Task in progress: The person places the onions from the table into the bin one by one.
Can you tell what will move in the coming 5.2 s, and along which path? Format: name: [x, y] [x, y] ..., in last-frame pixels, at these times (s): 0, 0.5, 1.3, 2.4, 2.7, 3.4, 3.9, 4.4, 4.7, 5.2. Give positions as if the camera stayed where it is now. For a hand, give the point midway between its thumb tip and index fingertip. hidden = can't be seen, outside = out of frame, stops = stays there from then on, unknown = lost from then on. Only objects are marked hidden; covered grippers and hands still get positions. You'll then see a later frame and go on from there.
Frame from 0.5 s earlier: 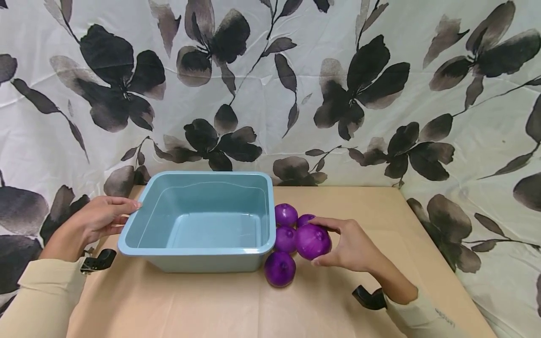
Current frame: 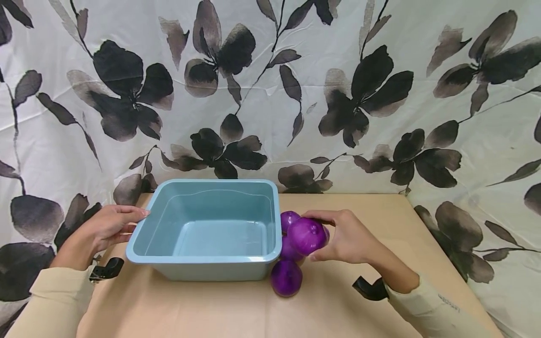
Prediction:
purple onion: [306, 236] [286, 227] [253, 220] [204, 211] [194, 210] [182, 211] [181, 212] [181, 215] [181, 219] [186, 225]
right hand: [311, 240] [289, 231] [257, 222] [208, 212] [199, 210] [188, 210] [188, 212] [188, 215] [189, 220] [192, 225]

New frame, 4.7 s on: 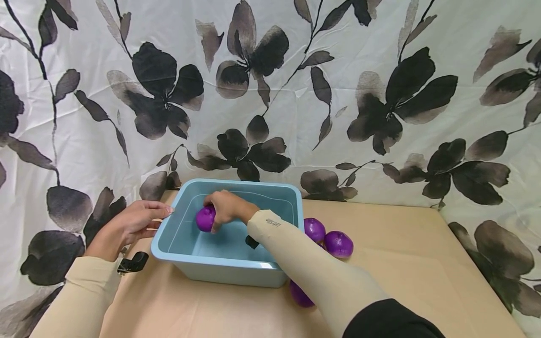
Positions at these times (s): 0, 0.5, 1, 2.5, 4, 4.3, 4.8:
purple onion: [206, 219] [210, 224] [219, 229] stops
purple onion: [338, 245] [338, 245] [338, 245] [338, 245] [341, 241] [341, 234] [336, 223]
right hand: [212, 219] [215, 225] [214, 219] [337, 211] [346, 240] [347, 234] [342, 225]

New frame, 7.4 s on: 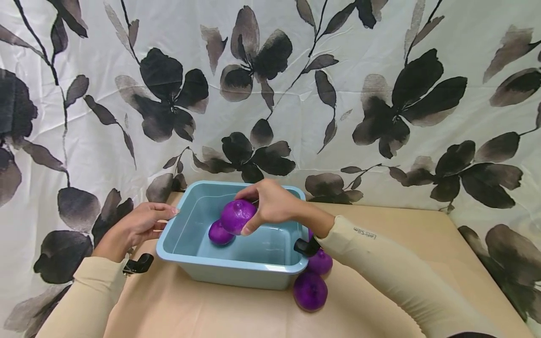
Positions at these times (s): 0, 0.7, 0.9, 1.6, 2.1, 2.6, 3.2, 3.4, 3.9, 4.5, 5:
purple onion: [239, 217] [218, 224] [213, 226] [201, 238] [196, 246] [199, 250] [202, 254] stops
right hand: [242, 218] [222, 224] [217, 227] [205, 239] [202, 248] [205, 252] [222, 207] [258, 196] [327, 215] [321, 235] [318, 234]

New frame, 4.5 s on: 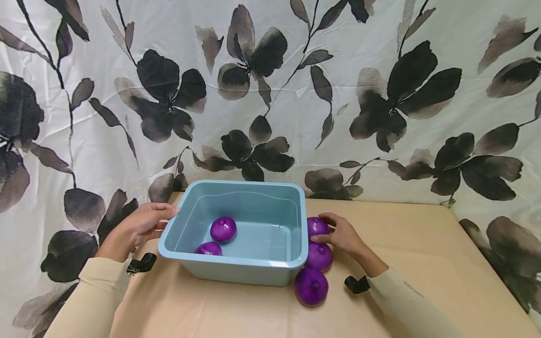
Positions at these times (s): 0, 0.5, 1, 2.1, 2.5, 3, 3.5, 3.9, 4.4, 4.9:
purple onion: [317, 228] [316, 226] [317, 224] [321, 210] [307, 207] [287, 201] [266, 199] [263, 201] [247, 204] [238, 214]
right hand: [322, 226] [319, 226] [321, 222] [329, 207] [314, 204] [295, 199] [273, 198] [269, 200] [254, 202] [246, 214]

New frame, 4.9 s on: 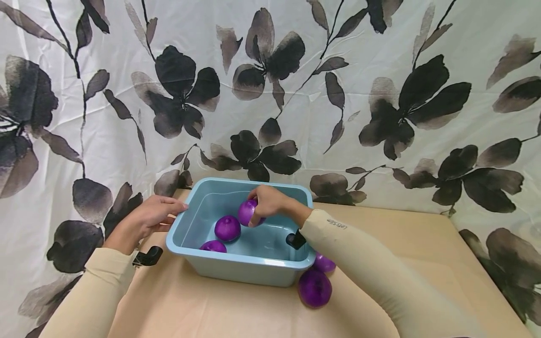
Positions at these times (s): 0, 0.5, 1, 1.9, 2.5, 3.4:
purple onion: [249, 213] [245, 221] [247, 226] [253, 230] stops
purple onion: [314, 288] [314, 288] [314, 288] [314, 288] [314, 288] [311, 300]
right hand: [254, 213] [251, 222] [254, 228] [287, 206] [331, 268] [315, 303]

